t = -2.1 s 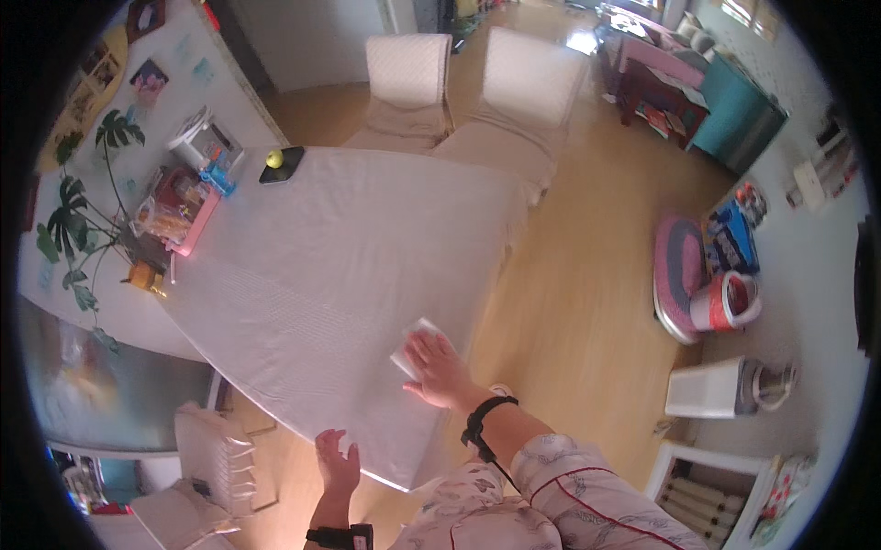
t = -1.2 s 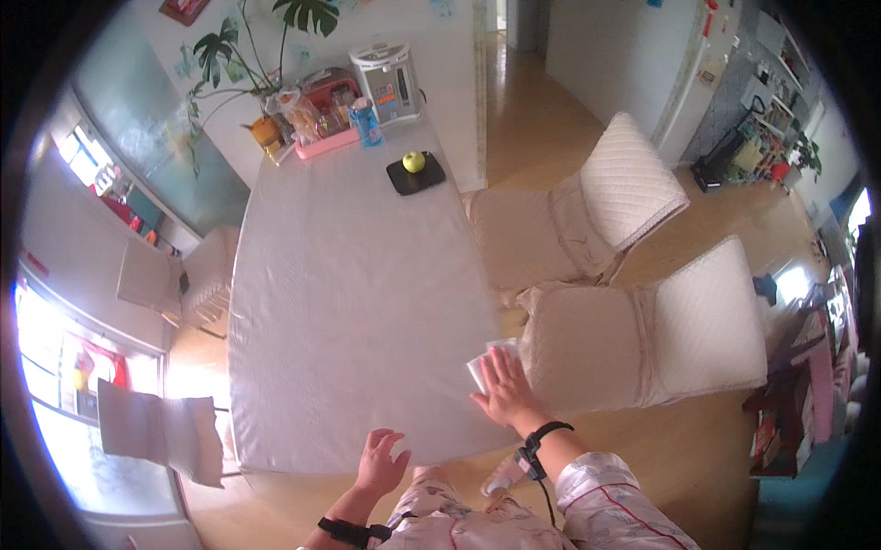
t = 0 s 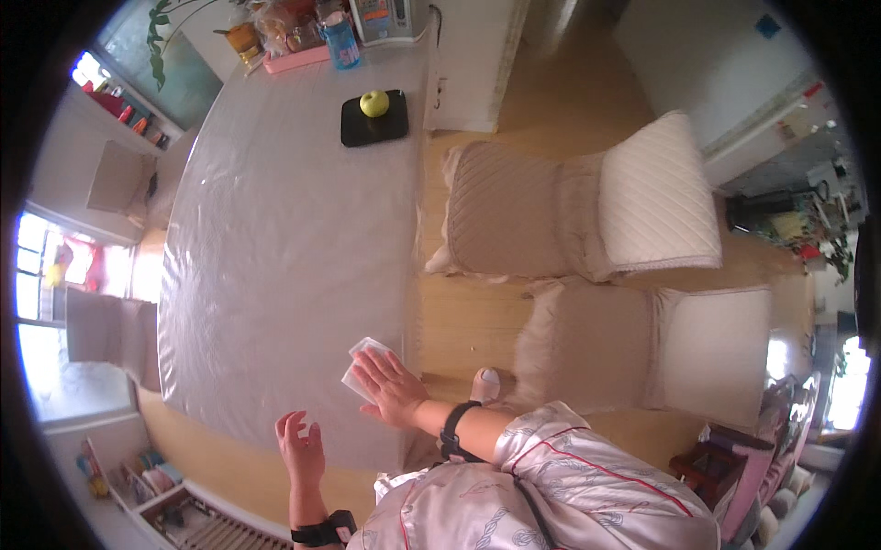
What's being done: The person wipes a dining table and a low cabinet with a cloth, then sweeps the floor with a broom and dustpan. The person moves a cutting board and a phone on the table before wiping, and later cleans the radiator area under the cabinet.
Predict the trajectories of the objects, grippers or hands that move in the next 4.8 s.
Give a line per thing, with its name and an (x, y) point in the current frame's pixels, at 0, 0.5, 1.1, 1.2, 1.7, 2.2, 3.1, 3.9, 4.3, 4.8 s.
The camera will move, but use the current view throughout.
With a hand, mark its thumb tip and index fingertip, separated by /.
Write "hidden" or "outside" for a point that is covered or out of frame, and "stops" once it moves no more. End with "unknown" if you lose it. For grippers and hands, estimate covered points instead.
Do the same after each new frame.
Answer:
white wiping cloth: (365, 367) (354, 338) (350, 302) (353, 302) (337, 288) (355, 190) (393, 69) (308, 141) (311, 131) (324, 169)
black square board: (374, 120) (374, 120) (374, 120) (374, 120) (374, 120) (374, 116) (329, 160) (308, 336) (321, 346) (317, 329)
yellow-green apple: (374, 103) (374, 103) (374, 103) (374, 103) (374, 103) (374, 104) (307, 155) (272, 362) (282, 369) (284, 354)
left hand: (318, 427)/(308, 411) (349, 431)/(336, 415) (336, 254)/(325, 236) (339, 253)/(329, 238) (358, 248)/(350, 242) (347, 170)/(343, 181) (324, 246)/(329, 242) (339, 417)/(340, 408) (348, 421)/(347, 414) (341, 405)/(340, 397)
right hand: (364, 410)/(358, 364) (367, 382)/(346, 340) (372, 339)/(343, 307) (376, 335)/(347, 307) (382, 315)/(358, 304) (415, 240)/(383, 240) (391, 88)/(381, 68) (322, 171)/(300, 147) (309, 156)/(299, 130) (346, 190)/(316, 179)

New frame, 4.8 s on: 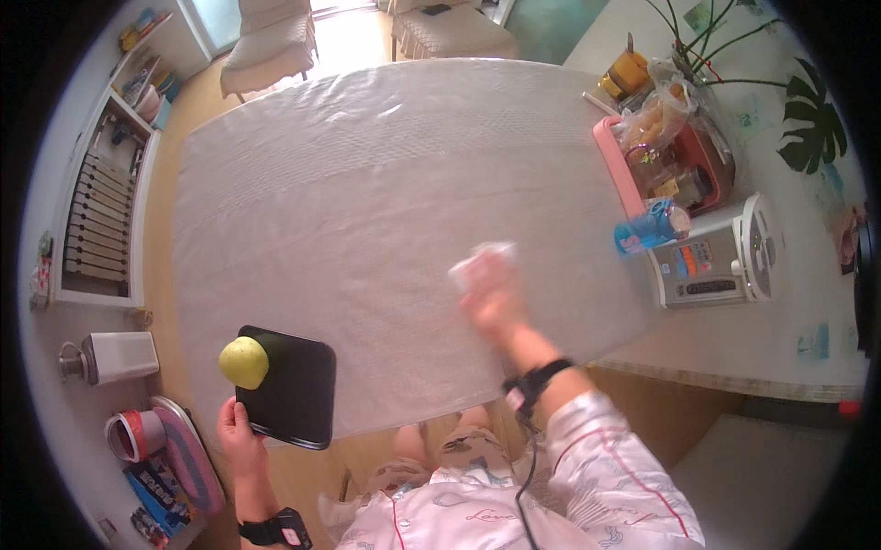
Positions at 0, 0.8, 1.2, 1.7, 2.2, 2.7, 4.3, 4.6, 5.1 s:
white wiping cloth: (485, 267) (435, 354) (606, 314) (588, 322) (584, 322) (569, 302) (408, 316) (382, 309) (428, 145)
black square board: (285, 386) (299, 392) (432, 296) (574, 182) (593, 189) stops
yellow-green apple: (244, 362) (251, 363) (394, 271) (566, 193) (614, 198) (592, 190) stops
left hand: (237, 401)/(245, 393) (236, 399)/(247, 394) (336, 287)/(348, 286) (520, 195)/(519, 196) (556, 215)/(538, 211) (454, 376)/(452, 371) (316, 463)/(316, 456) (319, 451)/(319, 443) (324, 457)/(323, 451)
right hand: (466, 300)/(469, 263) (426, 393)/(429, 350) (583, 325)/(609, 304) (567, 341)/(593, 310) (568, 346)/(588, 312) (544, 330)/(566, 290) (433, 318)/(434, 286) (384, 354)/(366, 318) (397, 176)/(421, 143)

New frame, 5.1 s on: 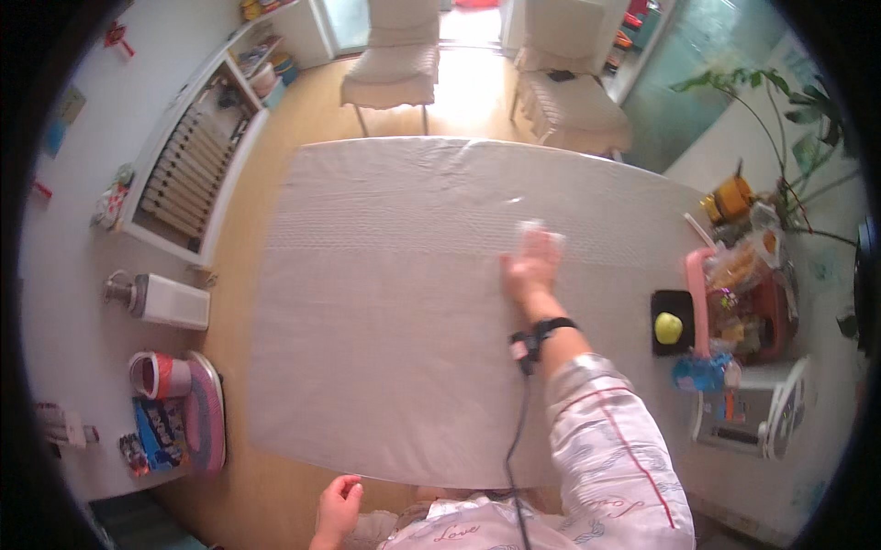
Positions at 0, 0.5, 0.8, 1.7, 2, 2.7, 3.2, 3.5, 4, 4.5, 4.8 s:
white wiping cloth: (538, 241) (347, 393) (343, 338) (289, 265) (192, 244) (269, 136) (244, 55) (208, 72) (217, 58) stops
left hand: (359, 487)/(359, 481) (336, 485)/(333, 479) (267, 477)/(268, 471) (148, 371)/(152, 371) (138, 307)/(142, 306) (172, 137)/(177, 138) (178, 119)/(180, 121) (182, 97)/(183, 97) (192, 81)/(193, 82) (208, 57)/(208, 59) (215, 53)/(213, 55)
right hand: (502, 262)/(532, 235) (337, 433)/(323, 393) (329, 365)/(338, 325) (284, 267)/(290, 262) (191, 230)/(195, 233) (276, 123)/(274, 126) (243, 53)/(244, 53) (206, 77)/(206, 76) (210, 69)/(212, 64) (218, 62)/(216, 61) (218, 62)/(217, 61)

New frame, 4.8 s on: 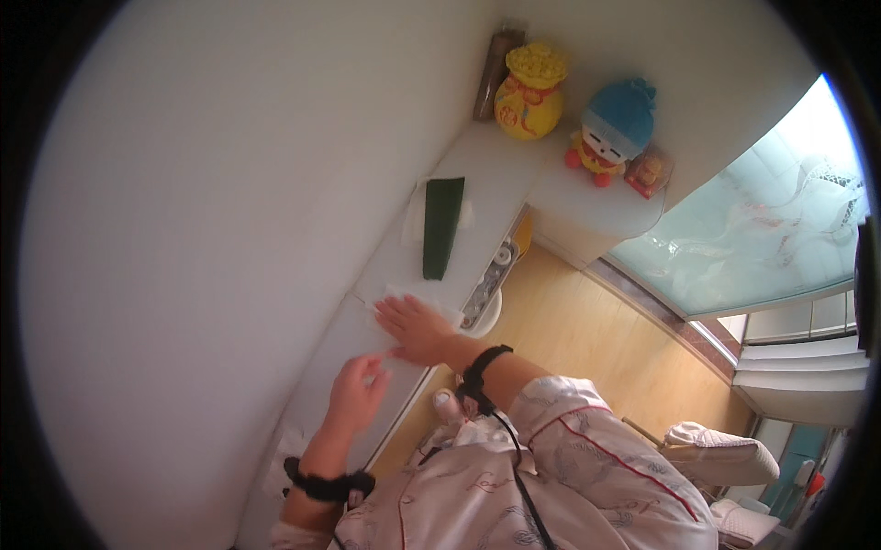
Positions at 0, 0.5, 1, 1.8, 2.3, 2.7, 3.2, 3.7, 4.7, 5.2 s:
white wiping cloth: (406, 311) (413, 267) (421, 226) (567, 209) (637, 223) (627, 234) (557, 248) (384, 309) (370, 395) (280, 478)
dark green leaf with paper tissue: (440, 224) (437, 230) (405, 232) (432, 249) (435, 227) (435, 213) (444, 202) (436, 191) stops
left hand: (388, 372)/(377, 356) (441, 244)/(409, 235) (403, 275)/(383, 257) (424, 281)/(415, 262) (428, 247)/(419, 232) (426, 226)/(414, 214) (412, 253)/(396, 237) (377, 448)/(365, 448) (399, 520)/(392, 520) (380, 546)/(375, 547)
right hand: (389, 353)/(379, 313) (381, 368)/(361, 342) (423, 258)/(407, 230) (547, 230)/(549, 192) (611, 238)/(624, 208) (603, 256)/(616, 223) (549, 266)/(525, 247) (405, 345)/(374, 309) (382, 392)/(360, 397) (294, 490)/(274, 477)

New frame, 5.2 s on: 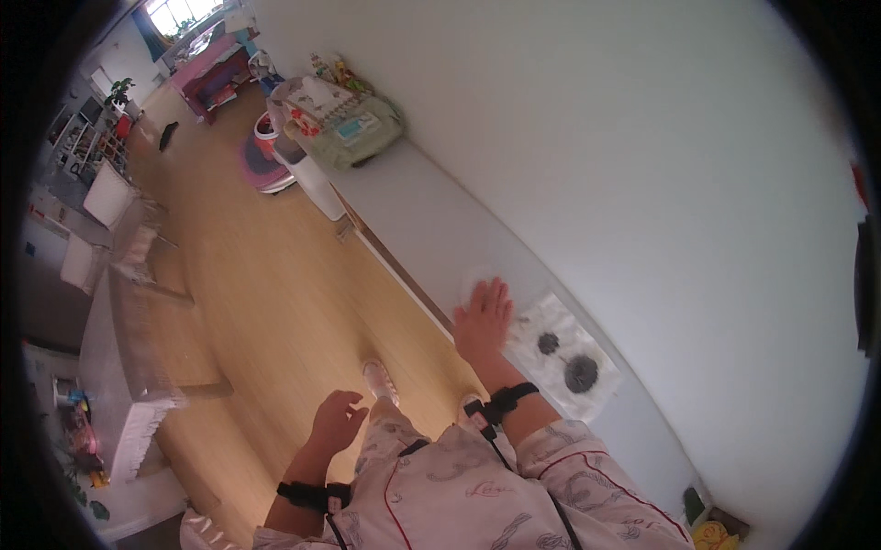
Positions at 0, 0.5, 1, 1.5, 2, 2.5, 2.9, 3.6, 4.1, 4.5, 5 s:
white wiping cloth: (480, 293) (408, 174) (443, 223) (408, 207) (321, 171) (317, 173) (367, 239) (476, 252) (464, 208) (403, 193) (496, 244)
left hand: (363, 410)/(358, 398) (269, 337)/(267, 329) (278, 307)/(278, 297) (282, 306)/(280, 300) (278, 326)/(275, 324) (277, 342)/(274, 338) (280, 302)/(279, 294) (291, 295)/(294, 286) (283, 296)/(286, 284) (342, 192)/(359, 169) (354, 176)/(373, 155)
right hand: (459, 309)/(480, 281) (378, 189)/(409, 165) (425, 246)/(440, 213) (394, 229)/(406, 199) (327, 186)/(321, 168) (320, 186)/(316, 169) (377, 260)/(371, 240) (477, 281)/(482, 254) (448, 209)/(449, 192) (378, 193)/(377, 189) (476, 242)/(481, 230)

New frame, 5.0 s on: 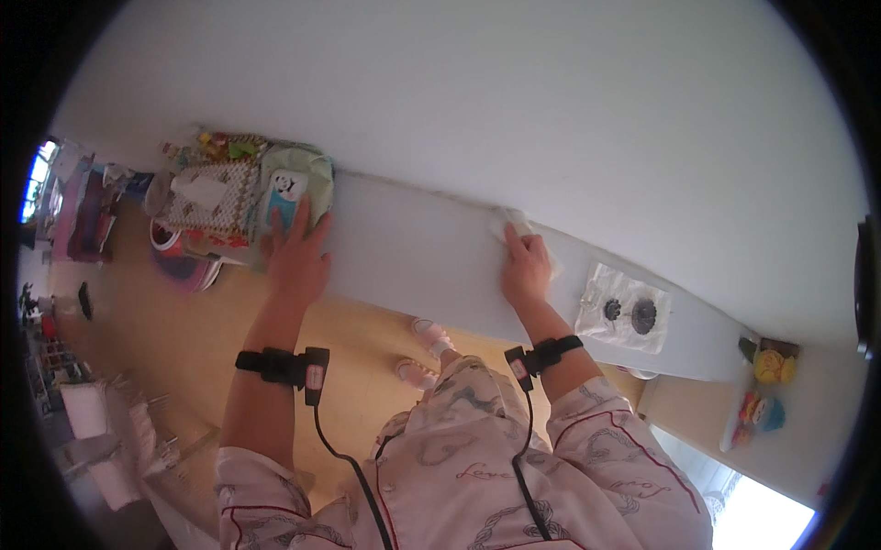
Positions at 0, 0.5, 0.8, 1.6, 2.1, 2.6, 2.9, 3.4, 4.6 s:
white wiping cloth: (523, 241) (354, 278) (452, 327) (458, 303) (409, 264) (513, 309) (425, 282) (354, 342) (586, 330)
left hand: (321, 257)/(326, 219) (301, 282)/(300, 245) (280, 380)/(265, 360) (321, 387)/(312, 372) (322, 387)/(315, 371) (334, 398)/(325, 384) (342, 410)/(332, 397) (353, 451)/(345, 440) (436, 342)/(437, 334)
right hand: (502, 249)/(498, 232) (362, 296)/(347, 290) (461, 339)/(450, 342) (457, 342)/(466, 307) (398, 318)/(420, 263) (515, 341)/(510, 309) (437, 312)/(424, 282) (367, 367)/(357, 354) (582, 335)/(584, 335)

